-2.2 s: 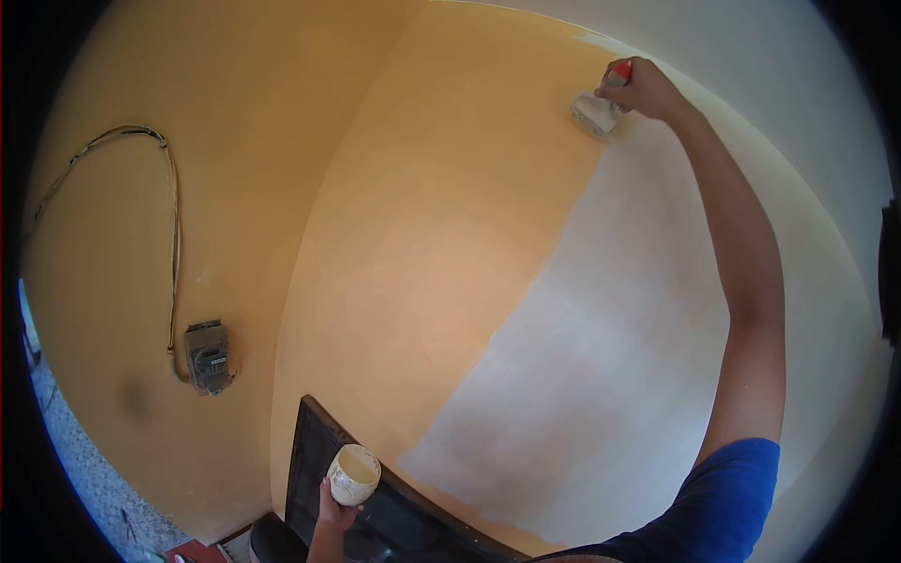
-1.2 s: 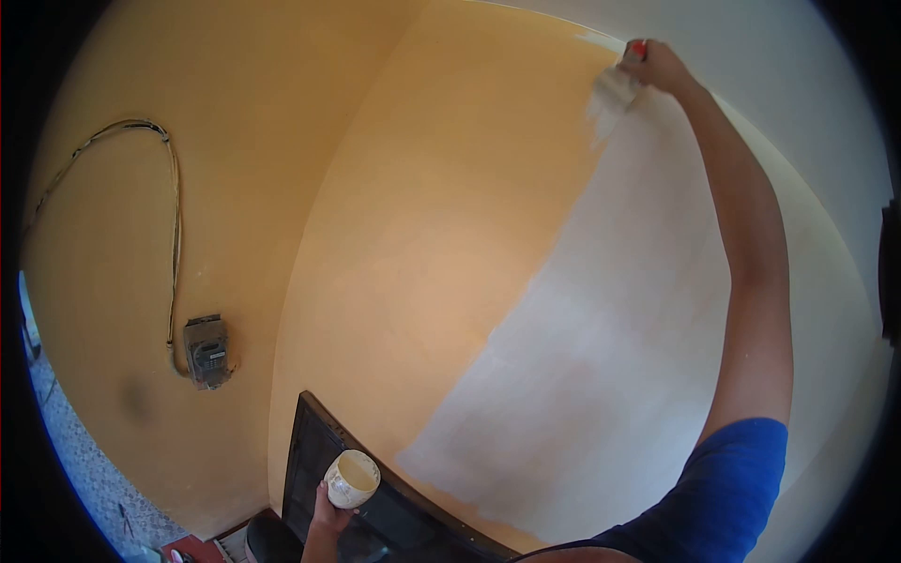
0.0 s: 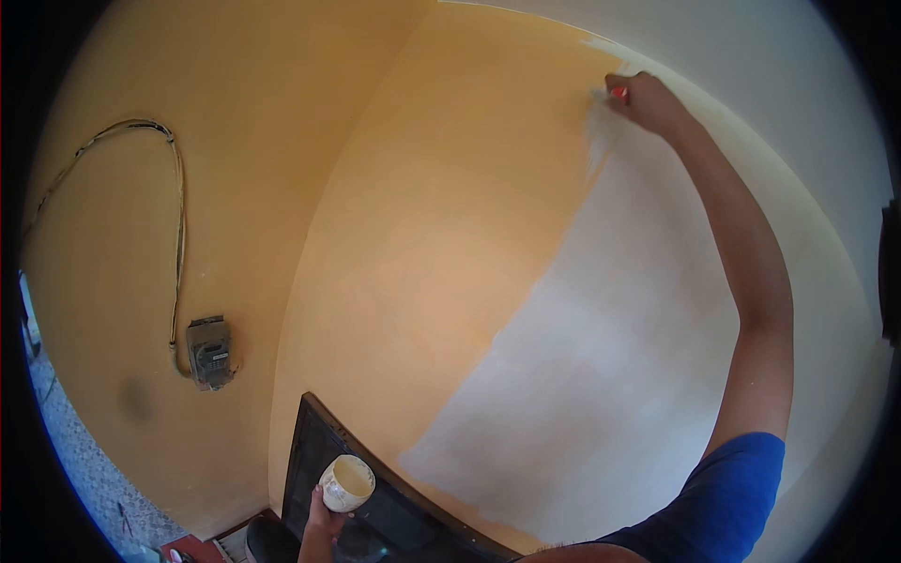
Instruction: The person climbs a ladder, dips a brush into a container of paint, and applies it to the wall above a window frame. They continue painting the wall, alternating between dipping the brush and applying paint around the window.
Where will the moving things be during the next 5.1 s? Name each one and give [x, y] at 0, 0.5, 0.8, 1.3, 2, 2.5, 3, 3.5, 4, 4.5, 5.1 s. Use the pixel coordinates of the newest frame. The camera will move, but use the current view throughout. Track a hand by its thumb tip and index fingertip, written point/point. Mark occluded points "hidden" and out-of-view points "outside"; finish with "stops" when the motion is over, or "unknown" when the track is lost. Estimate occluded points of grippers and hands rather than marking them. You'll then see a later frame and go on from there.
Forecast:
paintbrush with red-tipped handle: [611, 94] [627, 71] [608, 88] [589, 143] [576, 163] [603, 107] [609, 118] [551, 214] [535, 228] [594, 151] [588, 127]
right hand: [617, 97]/[620, 88] [629, 79]/[635, 73] [613, 88]/[618, 84] [601, 140]/[601, 134] [588, 160]/[590, 154] [604, 118]/[609, 114] [604, 127]/[612, 123] [549, 210]/[557, 202] [542, 229]/[544, 221] [592, 162]/[591, 155] [582, 143]/[588, 136]

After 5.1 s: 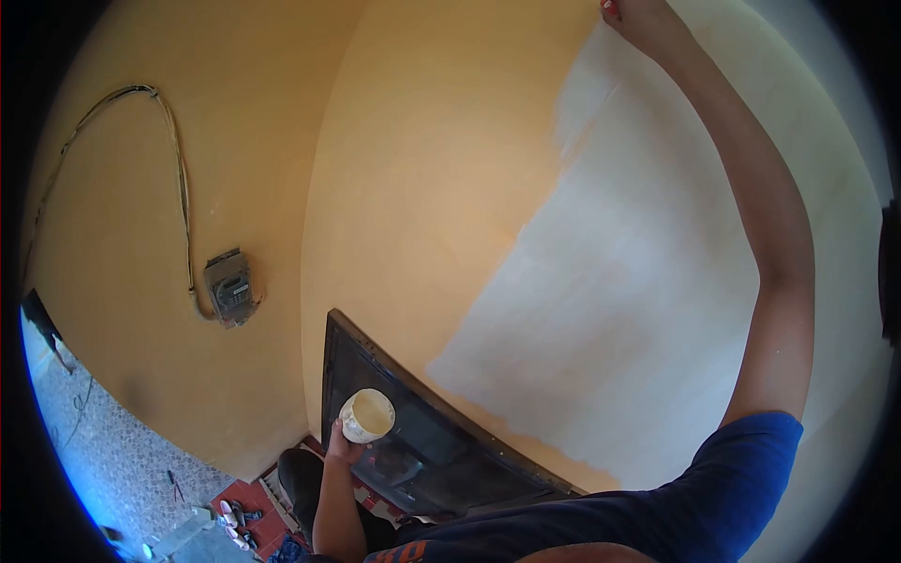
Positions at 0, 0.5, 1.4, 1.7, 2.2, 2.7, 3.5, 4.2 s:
paintbrush with red-tipped handle: [610, 8] [554, 144] [594, 72] [518, 197] [583, 111] [583, 93] outside [604, 26]
right hand: [603, 24]/[610, 18] [548, 136]/[564, 129] [579, 79]/[591, 73] [522, 214]/[516, 205] [584, 130]/[578, 119] [576, 97]/[584, 96] outside [607, 33]/[616, 33]

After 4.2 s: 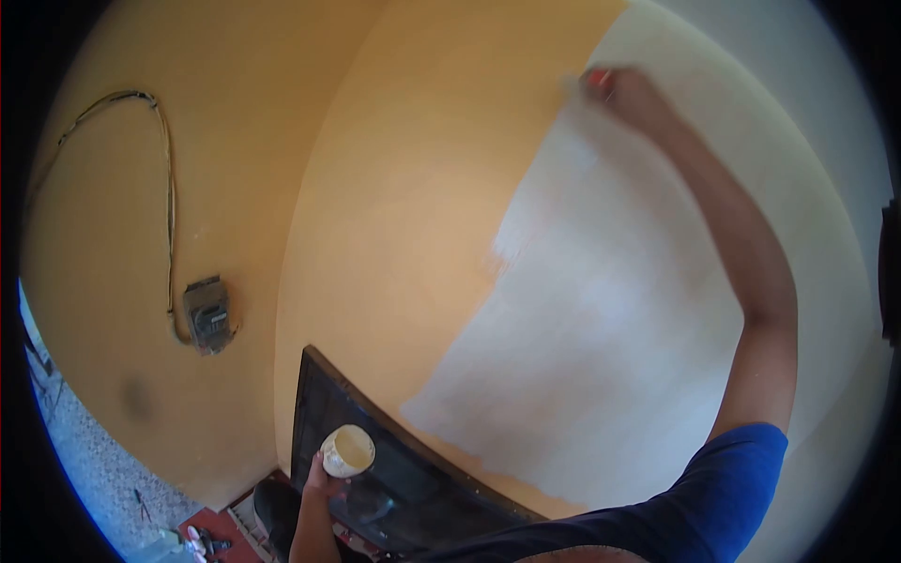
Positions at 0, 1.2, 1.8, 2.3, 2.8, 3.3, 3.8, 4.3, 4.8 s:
paintbrush with red-tipped handle: [590, 82] [445, 321] [457, 298] [489, 226] [423, 329] [464, 299] [465, 269] [408, 364] [482, 245]
small white paint container: [348, 452] [350, 461] [355, 459] [346, 457] [339, 463] [342, 462] [330, 459] stops
left hand: [313, 448]/[338, 444] [316, 456]/[342, 451] [323, 455]/[347, 451] [312, 453]/[338, 449] [301, 459]/[328, 453] [304, 459]/[331, 452] [296, 460]/[325, 449] stops
right hand: [593, 90]/[601, 88] [448, 322]/[455, 321] [459, 314]/[460, 310] [487, 235]/[496, 227] [427, 332]/[431, 329] [449, 315]/[451, 309] [464, 278]/[464, 271] [411, 371]/[415, 367] [479, 257]/[480, 248]

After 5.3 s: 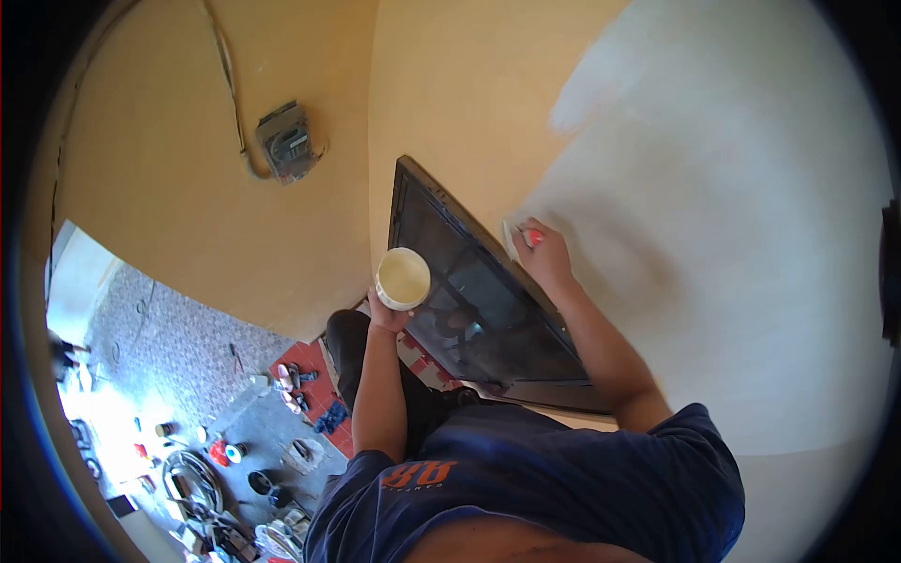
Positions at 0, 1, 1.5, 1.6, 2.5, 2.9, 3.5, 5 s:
paintbrush with red-tipped handle: [520, 236] [537, 304] [530, 298] [532, 300] [509, 322] [522, 335] [526, 342] [481, 329]
small white paint container: [401, 279] [404, 323] [474, 339] [484, 336] [475, 341] [490, 343] [498, 347] [457, 325]
left hand: [370, 275]/[403, 265] [384, 304]/[424, 297] [441, 319]/[474, 317] [442, 321]/[478, 318] [440, 319]/[466, 326] [442, 313]/[477, 335] [417, 342]/[396, 343] [409, 359]/[406, 353]
right hand: [519, 233]/[525, 231] [555, 298]/[546, 303] [530, 318]/[531, 311] [524, 322]/[528, 313] [505, 331]/[506, 333] [516, 338]/[513, 344] [521, 343]/[517, 353] [477, 327]/[473, 333]

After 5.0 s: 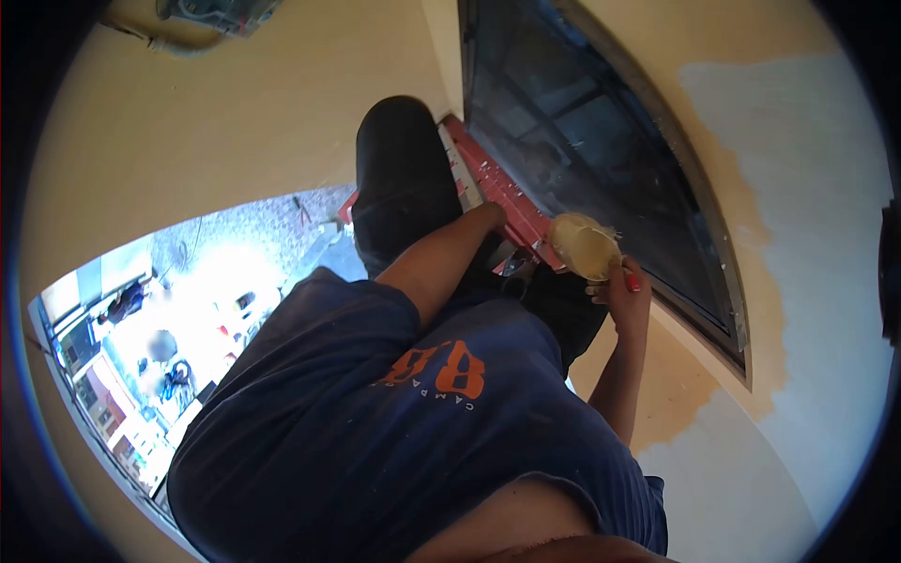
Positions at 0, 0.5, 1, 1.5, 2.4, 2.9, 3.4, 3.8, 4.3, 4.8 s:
paintbrush with red-tipped handle: [621, 263] [626, 276] [621, 279] [608, 265] [607, 273] [635, 216] [845, 215] hidden hidden hidden
small white paint container: [583, 246] [588, 258] [582, 266] [563, 253] [558, 253] [557, 201] [543, 107] [504, 103] [495, 131] [486, 129]
left hand: [496, 242]/[492, 230] [504, 227]/[503, 226] [508, 203]/[513, 202] [509, 229]/[504, 224] [556, 215]/[567, 240] [555, 172]/[568, 194] [533, 53]/[590, 106] [492, 48]/[558, 95] [485, 69]/[549, 114] [468, 64]/[538, 113]
right hand: [616, 260]/[607, 264] [622, 274]/[611, 280] [612, 281]/[605, 279] [598, 265]/[595, 265] [601, 278]/[598, 269] [621, 222]/[614, 219] [859, 239]/[834, 219] unknown

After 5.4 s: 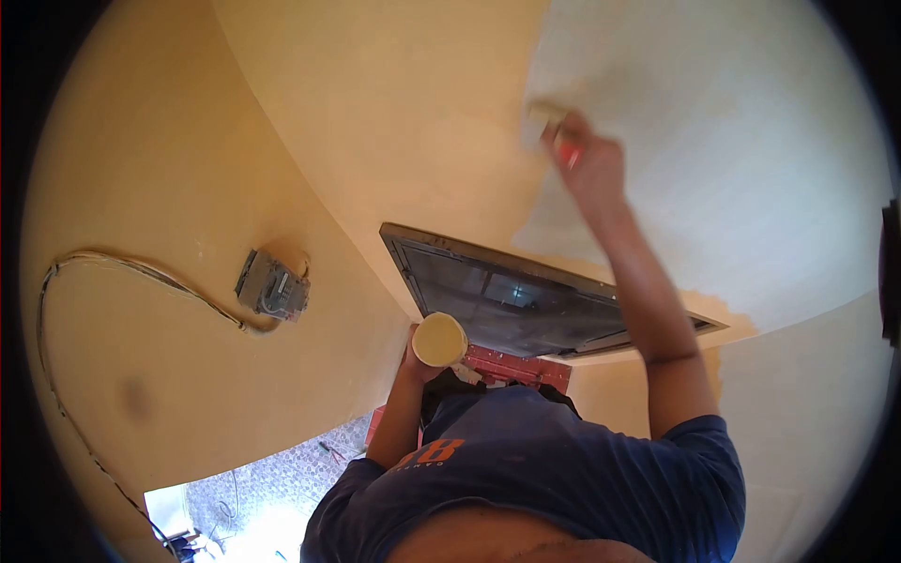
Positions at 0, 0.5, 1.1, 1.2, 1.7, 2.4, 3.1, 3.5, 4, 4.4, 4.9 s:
paintbrush with red-tipped handle: [556, 131] [534, 190] outside outside [593, 61] [596, 31] hidden hidden hidden [530, 195] [549, 129]
small white paint container: [438, 342] [441, 341] [448, 339] [448, 342] [437, 346] [451, 330] [463, 316] [451, 316] [443, 333] [441, 341] [436, 347]
left hand: [423, 325]/[451, 326] [418, 323]/[450, 322] [425, 321]/[457, 323] [427, 322]/[456, 325] [413, 329]/[448, 329] [424, 320]/[458, 318] [424, 279]/[458, 275] [426, 243]/[461, 237] [421, 316]/[451, 314] [419, 323]/[447, 321] [414, 327]/[446, 328]
right hand: [545, 137]/[560, 129] [536, 197]/[540, 189] outside outside [608, 81]/[600, 68] [627, 33]/[603, 16] unknown

